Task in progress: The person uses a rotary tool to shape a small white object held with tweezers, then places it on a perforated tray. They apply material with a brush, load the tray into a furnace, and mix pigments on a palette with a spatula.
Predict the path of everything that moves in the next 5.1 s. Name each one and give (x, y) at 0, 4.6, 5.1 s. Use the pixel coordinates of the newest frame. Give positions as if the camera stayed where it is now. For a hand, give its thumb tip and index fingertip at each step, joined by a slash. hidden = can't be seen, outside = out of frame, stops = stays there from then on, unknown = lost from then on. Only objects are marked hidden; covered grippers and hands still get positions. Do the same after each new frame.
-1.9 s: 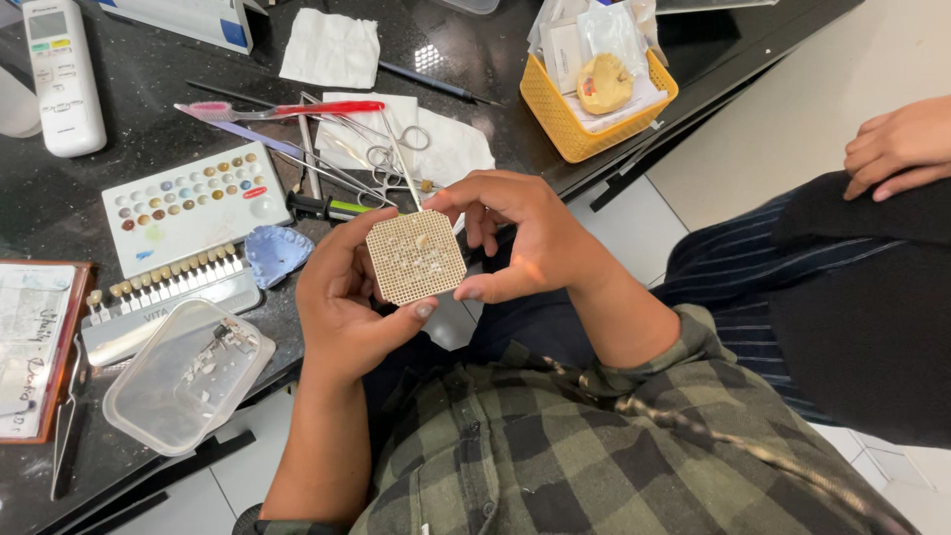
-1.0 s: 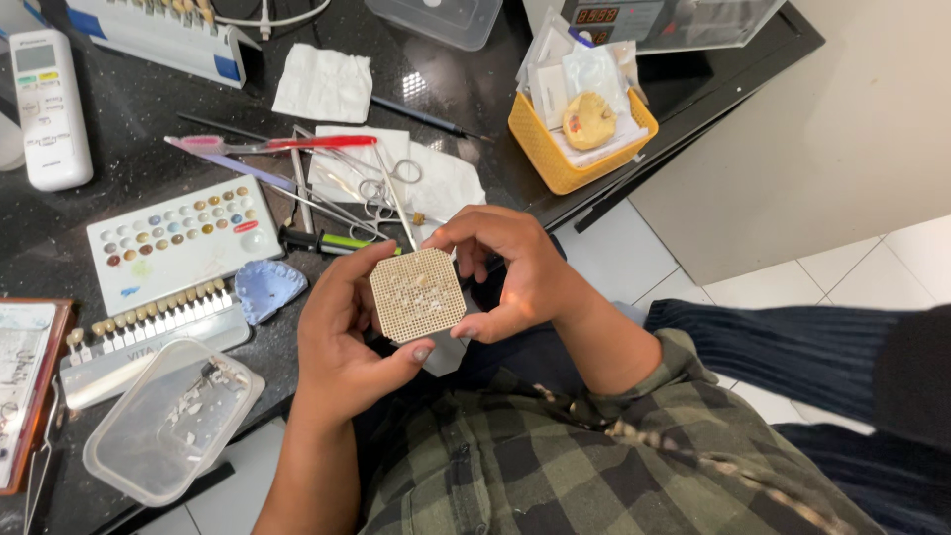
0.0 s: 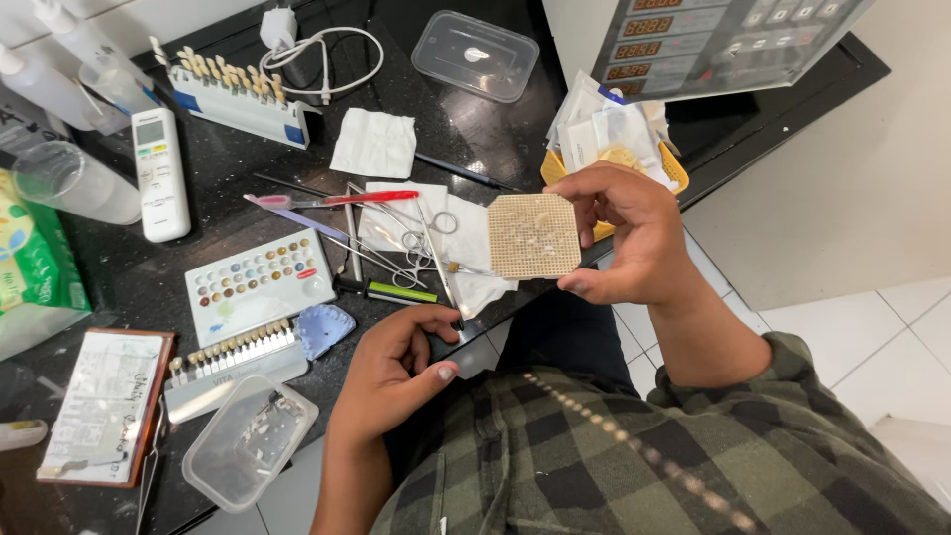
left hand: (452, 373)/(452, 316) (433, 384)/(432, 349) (434, 381)/(432, 348)

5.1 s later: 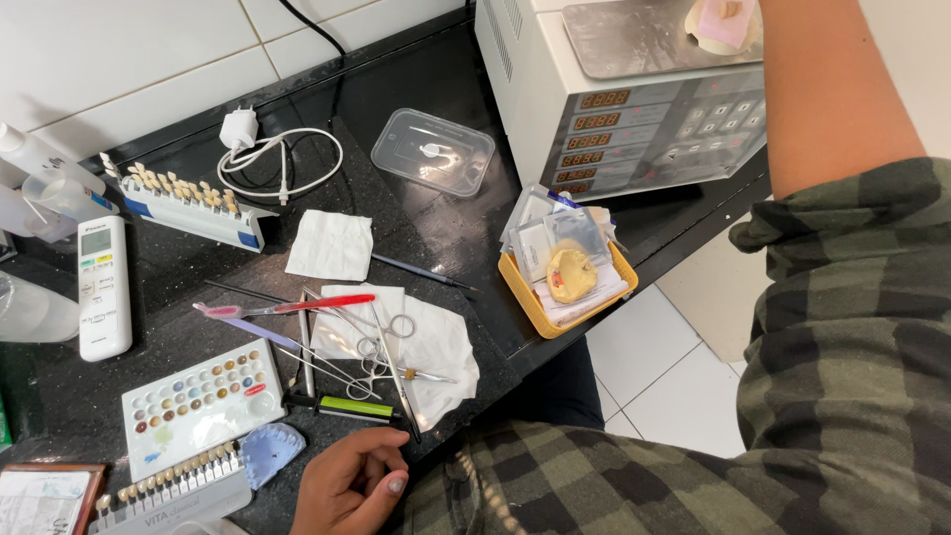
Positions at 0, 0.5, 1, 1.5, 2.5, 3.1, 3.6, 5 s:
left hand: (400, 475)/(398, 438) (397, 475)/(396, 441) (390, 459)/(391, 422) (387, 431)/(383, 395) (412, 468)/(409, 422) (414, 468)/(412, 421) (417, 469)/(415, 421) (416, 459)/(417, 417)

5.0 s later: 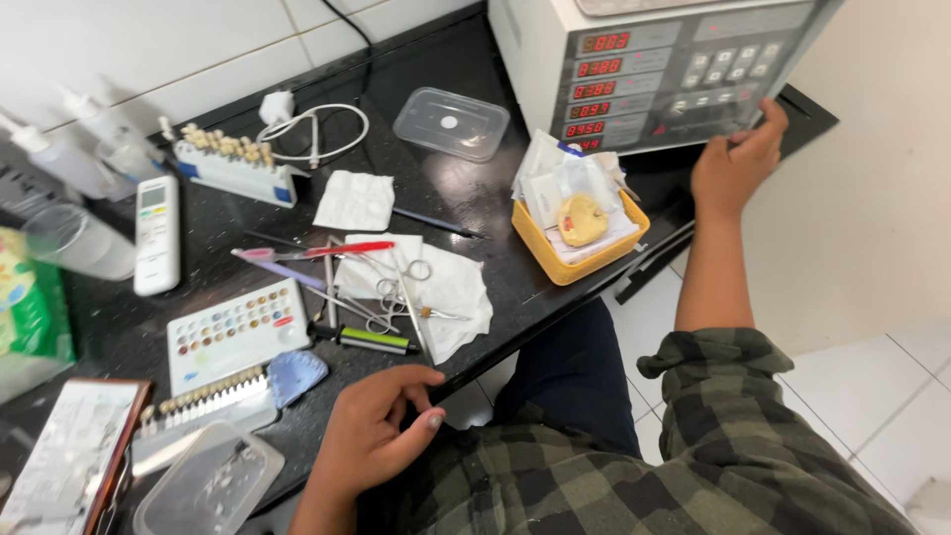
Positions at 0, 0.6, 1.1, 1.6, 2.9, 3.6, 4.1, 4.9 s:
clear plastic container with scraps: (208, 483) (208, 483) (208, 483) (208, 483) (211, 212) (230, 213) stops
blue dental mold: (296, 374) (296, 374) (296, 374) (296, 374) (296, 374) (350, 404) (323, 213) (289, 237)
flat gray VITA shade guide: (204, 418) (204, 418) (204, 418) (204, 418) (204, 418) (240, 426) (218, 479) (121, 310)
left hand: (434, 418)/(435, 377) (433, 388)/(430, 351) (474, 403)/(472, 357) (490, 451)/(466, 422) (283, 528)/(257, 519) (329, 488)/(283, 414) (267, 514)/(270, 490) (138, 344)/(145, 338)
right hand: (726, 126)/(778, 63) (706, 118)/(760, 34) (690, 220)/(700, 236) unknown

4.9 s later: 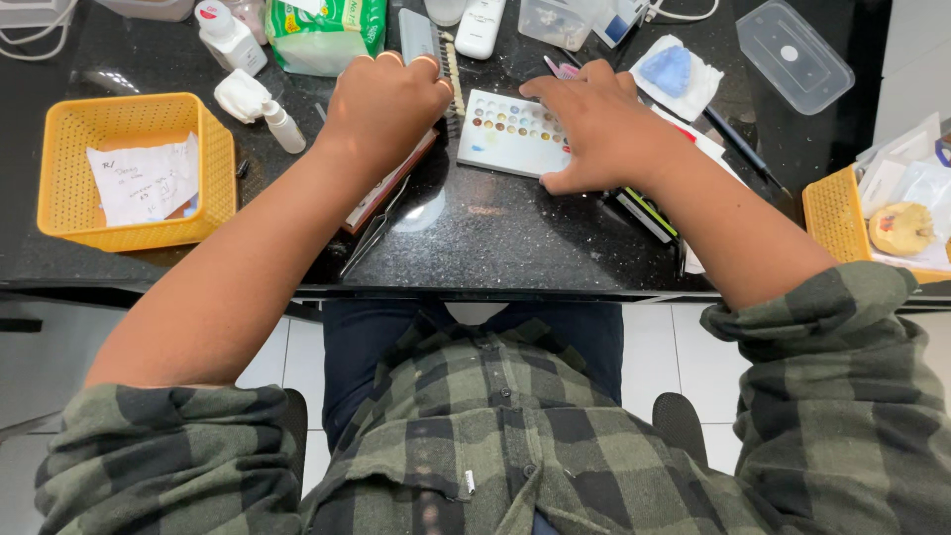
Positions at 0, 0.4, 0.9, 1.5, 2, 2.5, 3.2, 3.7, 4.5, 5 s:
flat gray VITA shade guide: (428, 56) (428, 61) (440, 69) stops
white pigment palette: (520, 137) (507, 210) (517, 216) stops
lavender mixing spatula: (553, 67) (553, 67) (584, 91) (675, 50) (650, 175) (570, 102) (569, 99) (559, 87) (554, 127) (555, 132)
left hand: (420, 97)/(427, 96) (405, 108)/(421, 100) (431, 122)/(453, 102) (481, 113)/(490, 94) (484, 170)/(490, 153) (436, 296)/(497, 165) (462, 147)/(446, 137) (477, 231)/(478, 162) (450, 295)/(487, 178) (454, 293)/(488, 180)
right hand: (548, 187)/(523, 89) (544, 255)/(512, 150) (586, 122)/(602, 119) (667, 64)/(666, 83) (684, 239)/(670, 232) (622, 116)/(618, 128) (598, 150)/(607, 152) (598, 148)/(606, 149) (570, 176)/(576, 181) (579, 170)/(578, 169)

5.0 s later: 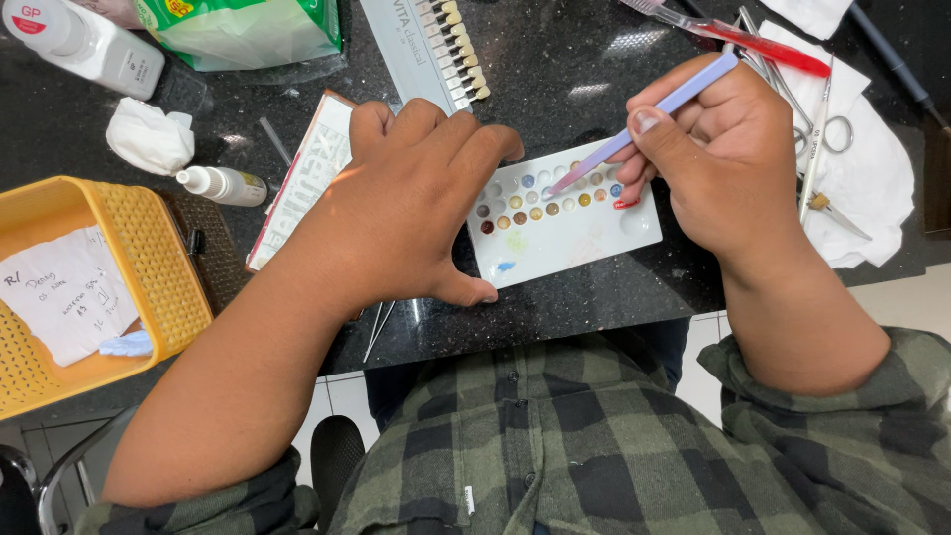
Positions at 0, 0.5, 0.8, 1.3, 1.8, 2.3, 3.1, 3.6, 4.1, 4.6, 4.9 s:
lavender mixing spatula: (642, 126) (698, 282) (654, 303) (635, 299) (636, 301) (633, 300) (756, 181) (733, 179) (737, 194) (736, 217) (740, 213)
right hand: (642, 111)/(638, 108) (685, 284)/(708, 257) (642, 300)/(668, 294) (618, 297)/(649, 296) (615, 304)/(647, 300) (615, 300)/(647, 298) (746, 171)/(756, 166) (706, 168)/(720, 165) (729, 173)/(731, 185) (746, 200)/(743, 218) (759, 197)/(757, 213)

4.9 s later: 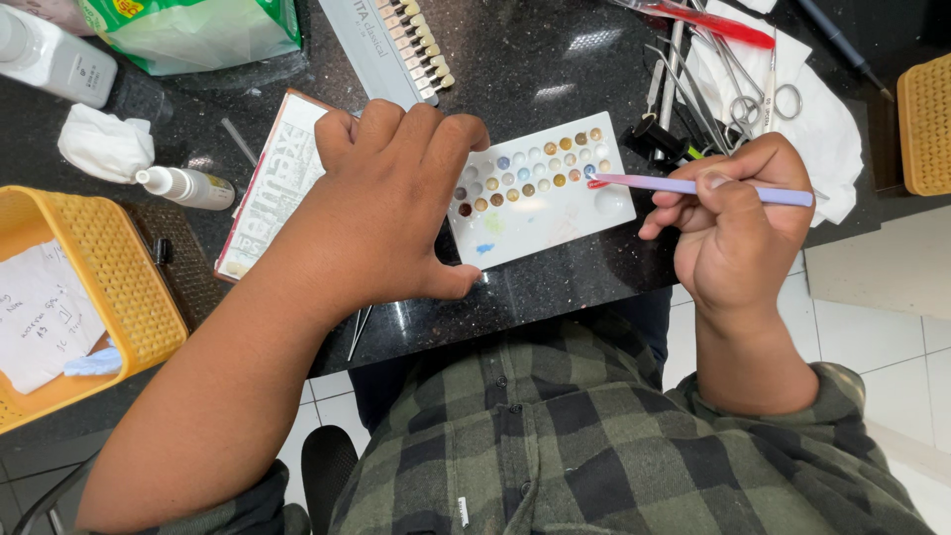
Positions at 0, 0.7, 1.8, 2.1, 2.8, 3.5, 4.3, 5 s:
lavender mixing spatula: (701, 189) (618, 254) (603, 264) (603, 255) (605, 243) (604, 243) stops
right hand: (718, 172)/(717, 188) (617, 260)/(629, 250) (599, 274)/(614, 268) (612, 269)/(619, 264) (620, 259)/(610, 242) (620, 262)/(612, 245) (620, 263)/(609, 246) (613, 266)/(609, 258)

